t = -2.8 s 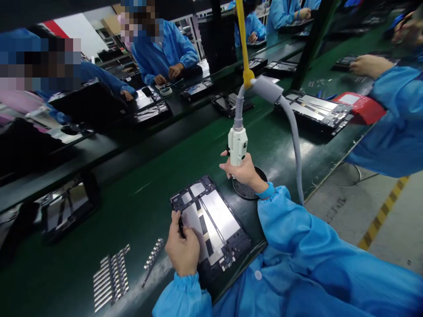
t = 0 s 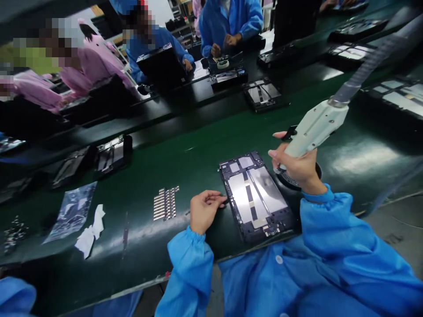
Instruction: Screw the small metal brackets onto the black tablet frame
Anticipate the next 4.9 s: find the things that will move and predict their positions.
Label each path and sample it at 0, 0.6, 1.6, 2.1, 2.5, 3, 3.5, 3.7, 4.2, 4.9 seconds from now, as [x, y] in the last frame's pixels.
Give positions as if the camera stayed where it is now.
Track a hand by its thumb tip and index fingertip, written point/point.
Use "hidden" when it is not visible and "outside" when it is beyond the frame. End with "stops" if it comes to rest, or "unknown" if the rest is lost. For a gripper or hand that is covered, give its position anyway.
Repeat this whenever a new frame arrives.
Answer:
white electric screwdriver: [314, 132] [240, 152] [230, 155] [227, 159] [221, 164] [313, 122] [302, 125] [300, 125] [294, 125] [245, 145]
left hand: [224, 198]/[220, 195] [229, 186]/[229, 187] [226, 189]/[226, 188] [225, 189]/[227, 187] [224, 187]/[224, 188] [234, 185]/[223, 188] [234, 185]/[223, 188] [234, 185]/[223, 188] [231, 180]/[224, 185] [227, 181]/[225, 185]
right hand: [270, 151]/[276, 137] [213, 175]/[216, 163] [210, 176]/[211, 166] [207, 180]/[214, 178] [209, 179]/[212, 172] [280, 137]/[286, 133] [278, 138]/[282, 134] [277, 139]/[280, 135] [252, 147]/[258, 136] [220, 164]/[221, 153]

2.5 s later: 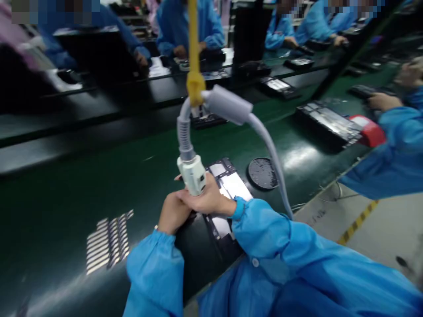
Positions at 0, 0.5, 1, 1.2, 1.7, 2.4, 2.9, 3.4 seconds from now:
white electric screwdriver: [192, 174] [275, 130] [266, 133] [264, 132] [264, 132] [220, 152] [204, 159] [199, 169]
left hand: [197, 200]/[197, 201] [208, 196]/[196, 201] [208, 197]/[195, 201] [209, 197]/[195, 201] [204, 192]/[196, 197] [199, 192]/[197, 197] [198, 194]/[198, 197] [196, 199]/[199, 195]
right hand: [179, 195]/[182, 185] [250, 143]/[255, 140] [247, 145]/[250, 140] [246, 145]/[249, 141] [227, 155]/[231, 143] [191, 175]/[193, 162] [180, 183]/[181, 170] [178, 192]/[190, 194]

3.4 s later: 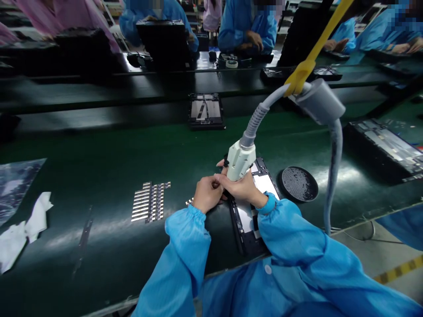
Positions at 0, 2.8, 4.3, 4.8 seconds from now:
white electric screwdriver: [239, 161] [300, 150] hidden [336, 140]
black tablet frame: [206, 110] [263, 196] [259, 206] [259, 206]
left hand: [223, 189]/[226, 187] [237, 238]/[252, 213] [186, 207]/[188, 209] [221, 179]/[215, 180]
right hand: [216, 177]/[226, 182] [279, 154]/[280, 154] unknown

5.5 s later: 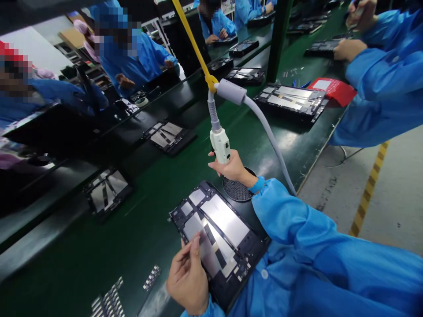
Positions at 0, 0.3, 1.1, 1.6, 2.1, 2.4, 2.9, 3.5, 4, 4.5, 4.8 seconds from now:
white electric screwdriver: [220, 146] [219, 149] [213, 177] [159, 216] [159, 223] [162, 221] [224, 148] [223, 148] [211, 151] [166, 201] [163, 198]
left hand: [195, 241]/[190, 243] [174, 254]/[162, 250] [187, 235]/[187, 234] [190, 234]/[188, 227] [187, 234]/[187, 232] [186, 234]/[184, 237] [187, 236]/[186, 237] [189, 232]/[190, 236] [192, 228]/[191, 229] [194, 231]/[198, 230] [198, 244]/[192, 235]
right hand: [209, 164]/[210, 159] [207, 165]/[210, 161] [179, 218]/[179, 194] [145, 257]/[140, 237] [141, 265]/[150, 248] [146, 258]/[157, 246] [204, 172]/[209, 165] [208, 168]/[210, 160] [186, 181]/[188, 166] [144, 239]/[146, 221] [147, 233]/[148, 217]

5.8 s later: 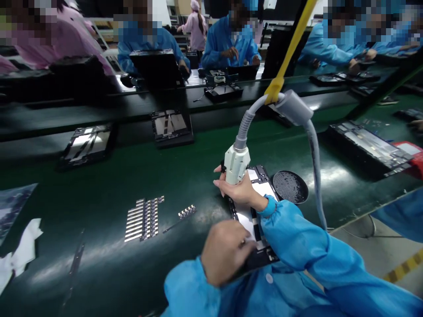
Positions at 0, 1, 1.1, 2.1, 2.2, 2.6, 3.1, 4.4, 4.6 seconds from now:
white electric screwdriver: [236, 166] [243, 167] [236, 173] [266, 149] [290, 144] [305, 144] [293, 146] [321, 151] [327, 150]
black tablet frame: [254, 218] [175, 119] [172, 121] [254, 120] stops
black tablet frame: [172, 126] [172, 126] [172, 126] [199, 188] [204, 199] [224, 204] [235, 206] [250, 209] [250, 209]
left hand: [257, 243]/[250, 239] [173, 151]/[175, 136] [148, 152]/[152, 138] unknown
right hand: [214, 183]/[215, 173] [237, 178]/[242, 174] [235, 181]/[233, 175] [257, 166]/[263, 163] [276, 158]/[278, 155] [286, 152]/[286, 150] [276, 154]/[276, 150] [287, 157]/[295, 149] [287, 157]/[295, 155]

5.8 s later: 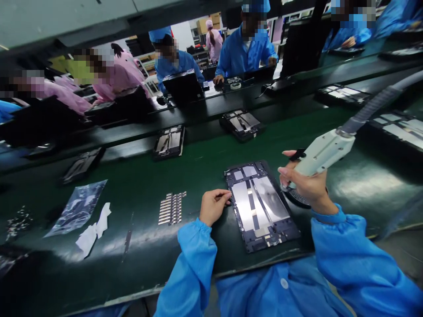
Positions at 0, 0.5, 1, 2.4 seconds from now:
white electric screwdriver: [321, 154] [307, 157] [336, 151] [236, 176]
left hand: [230, 195]/[231, 194] [233, 192]/[227, 186] [243, 193]/[232, 193] [237, 195]/[235, 196]
right hand: [280, 169]/[287, 154] [266, 174]/[270, 159] [280, 169]/[287, 152] [221, 188]/[226, 182]

